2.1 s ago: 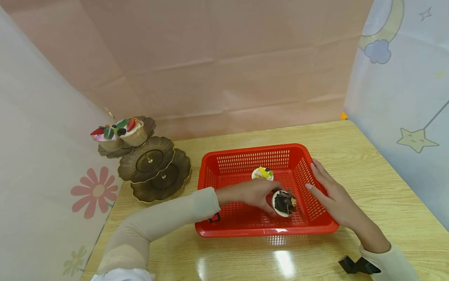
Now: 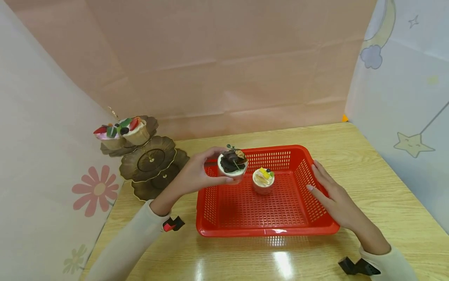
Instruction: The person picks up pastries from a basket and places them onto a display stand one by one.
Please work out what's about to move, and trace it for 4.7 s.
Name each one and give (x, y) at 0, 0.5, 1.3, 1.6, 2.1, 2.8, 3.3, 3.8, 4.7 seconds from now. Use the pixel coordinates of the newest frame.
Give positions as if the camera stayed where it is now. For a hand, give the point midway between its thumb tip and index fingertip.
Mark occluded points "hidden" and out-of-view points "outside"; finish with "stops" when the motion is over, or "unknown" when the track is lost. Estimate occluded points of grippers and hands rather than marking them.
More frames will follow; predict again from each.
chocolate-topped cupcake: (233, 165) (214, 166) (180, 170) (165, 172) (147, 170) (135, 165) (132, 164) stops
left hand: (234, 168) (216, 167) (180, 170) (165, 173) (146, 171) (133, 165) (128, 163) (129, 162) (114, 165)

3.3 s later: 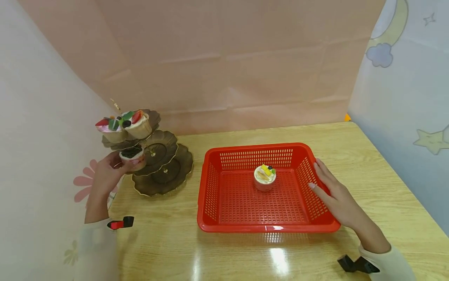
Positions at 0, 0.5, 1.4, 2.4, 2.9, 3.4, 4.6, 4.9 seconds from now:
left hand: (130, 157) (131, 156) (116, 159) (157, 176) (204, 169) (240, 166) (265, 149) (267, 157)

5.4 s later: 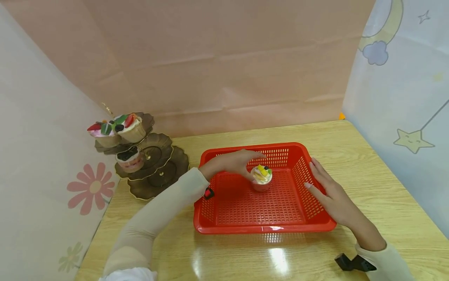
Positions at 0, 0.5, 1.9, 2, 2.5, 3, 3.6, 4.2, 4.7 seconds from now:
cream cupcake with yellow fruit topping: (262, 178) (261, 177) (263, 173) (263, 169) (263, 149) (237, 133) (210, 139) (184, 145) (165, 148)
left hand: (266, 171) (264, 177) (266, 174) (266, 171) (267, 152) (242, 134) (214, 140) (187, 145) (167, 150)

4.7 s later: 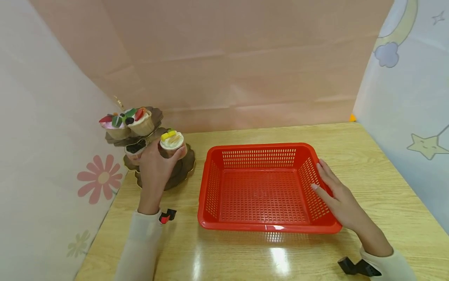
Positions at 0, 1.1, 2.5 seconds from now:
cream cupcake with yellow fruit topping: (173, 144) (160, 144) (159, 144)
left hand: (175, 146) (161, 149) (161, 149)

